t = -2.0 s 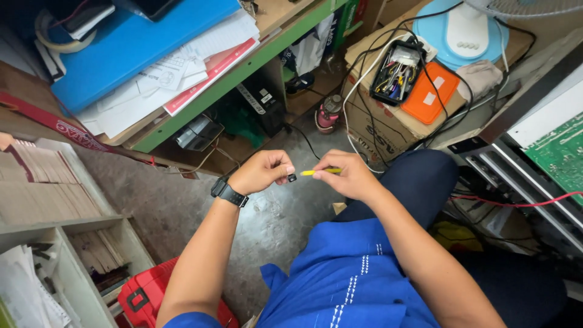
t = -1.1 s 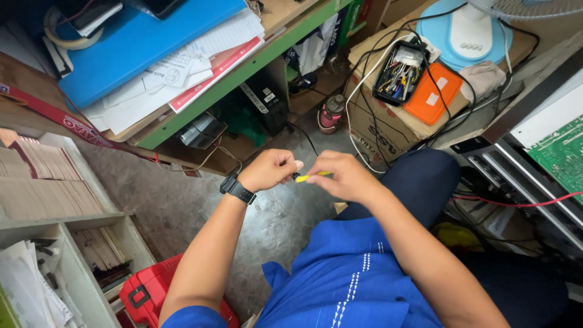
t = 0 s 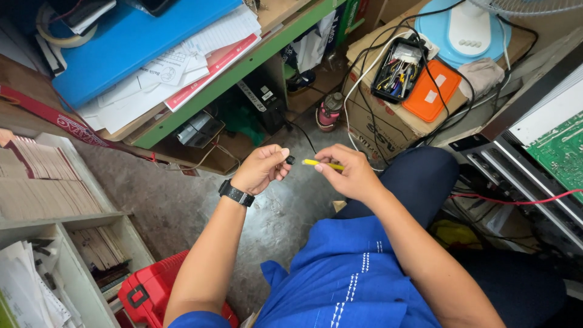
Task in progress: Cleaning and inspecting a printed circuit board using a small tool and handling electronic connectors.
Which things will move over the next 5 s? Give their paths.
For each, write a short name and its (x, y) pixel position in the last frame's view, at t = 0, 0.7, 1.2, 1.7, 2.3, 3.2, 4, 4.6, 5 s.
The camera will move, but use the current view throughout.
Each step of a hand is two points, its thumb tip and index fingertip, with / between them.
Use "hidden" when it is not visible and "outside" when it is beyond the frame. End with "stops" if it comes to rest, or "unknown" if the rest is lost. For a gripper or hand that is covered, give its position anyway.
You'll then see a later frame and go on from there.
yellow toothbrush: (323, 165) (315, 167) (314, 164) (308, 159) (302, 164) (307, 165) stops
left hand: (288, 152)/(286, 160) (293, 152)/(289, 160) (282, 153)/(279, 141) (277, 150)/(269, 139) (278, 157)/(273, 145) (282, 159)/(278, 145) (277, 153)/(283, 151) stops
right hand: (318, 165)/(316, 159) (311, 167)/(307, 165) (309, 166)/(306, 161) (306, 161)/(302, 158) (297, 164)/(294, 161) (303, 166)/(299, 162) (313, 160)/(306, 156) (309, 164)/(304, 163) (308, 161)/(302, 161)

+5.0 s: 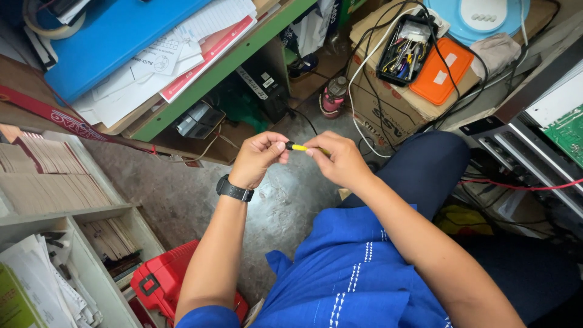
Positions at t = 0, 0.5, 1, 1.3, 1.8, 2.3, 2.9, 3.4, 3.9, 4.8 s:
left hand: (284, 144)/(287, 139) (277, 141)/(277, 133) (280, 144)/(281, 137) (277, 144)/(278, 136) (280, 144)/(281, 138) (284, 144)/(284, 139) (285, 150)/(290, 143) (293, 147)/(291, 135) (282, 146)/(281, 133) (281, 149)/(289, 145)

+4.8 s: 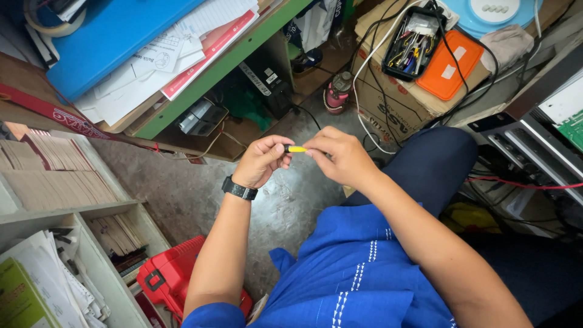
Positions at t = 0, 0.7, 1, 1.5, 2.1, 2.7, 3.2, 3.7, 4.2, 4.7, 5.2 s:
small black component: (286, 148) (288, 141) (295, 144) (300, 146) (297, 149) (299, 149) (291, 148) (287, 146) (286, 145) (291, 144) (293, 146)
yellow toothbrush: (308, 150) (319, 141) (312, 140) (313, 142) (309, 148) (312, 144) (318, 142) (320, 147) stops
left hand: (283, 145)/(292, 142) (288, 144)/(288, 133) (294, 146)/(295, 137) (297, 148)/(298, 143) (296, 151)/(295, 144) (300, 153)/(297, 143) (297, 156)/(288, 140) (287, 152)/(286, 138) (283, 146)/(291, 137) (291, 149)/(291, 136) (289, 142)/(293, 137)
right hand: (310, 149)/(302, 148) (323, 143)/(316, 140) (314, 142)/(309, 137) (313, 142)/(307, 137) (308, 147)/(305, 145) (313, 143)/(308, 142) (321, 142)/(316, 138) (320, 147)/(315, 142) (320, 148)/(313, 144) stops

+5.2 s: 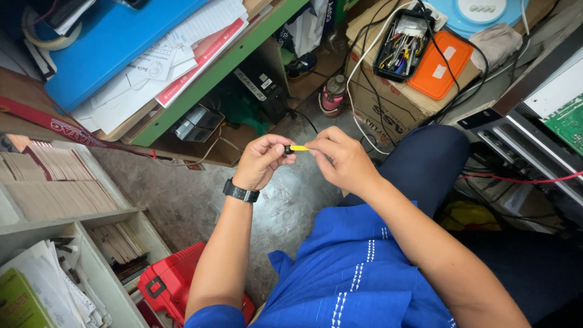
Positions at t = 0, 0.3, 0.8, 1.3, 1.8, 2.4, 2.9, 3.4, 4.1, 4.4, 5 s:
small black component: (288, 149) (291, 145) (294, 143) (296, 143) (295, 147) (304, 148) (302, 144) (302, 144) (304, 140) stops
yellow toothbrush: (310, 149) (313, 150) (315, 147) (316, 149) (319, 146) (316, 145) (322, 141) (331, 141) (326, 149) (330, 146) (320, 143)
left hand: (284, 146)/(287, 141) (290, 146)/(286, 134) (297, 148)/(294, 134) (300, 149)/(295, 134) (295, 150)/(296, 138) (300, 146)/(306, 142) (299, 145)/(302, 139) (298, 149)/(298, 139) (301, 146)/(302, 136) (299, 144)/(303, 137) (303, 143)/(308, 143)
right hand: (313, 148)/(305, 150) (316, 149)/(309, 151) (319, 146)/(312, 147) (319, 148)/(313, 148) (321, 148)/(317, 144) (318, 147)/(314, 144) (324, 142)/(319, 139) (333, 141)/(329, 142) (326, 150)/(322, 149) (332, 146)/(327, 146) (321, 146)/(319, 142)

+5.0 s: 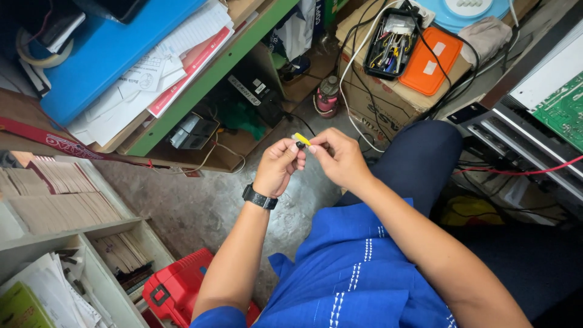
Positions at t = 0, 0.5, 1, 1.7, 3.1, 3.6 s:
yellow toothbrush: (312, 145) (312, 142) (316, 138) (325, 133) (324, 140) (321, 147)
right hand: (313, 147)/(311, 144) (314, 143)/(312, 142) (316, 140)/(316, 139) (327, 136)/(327, 132) (328, 138)/(321, 139) (324, 147)/(317, 145)

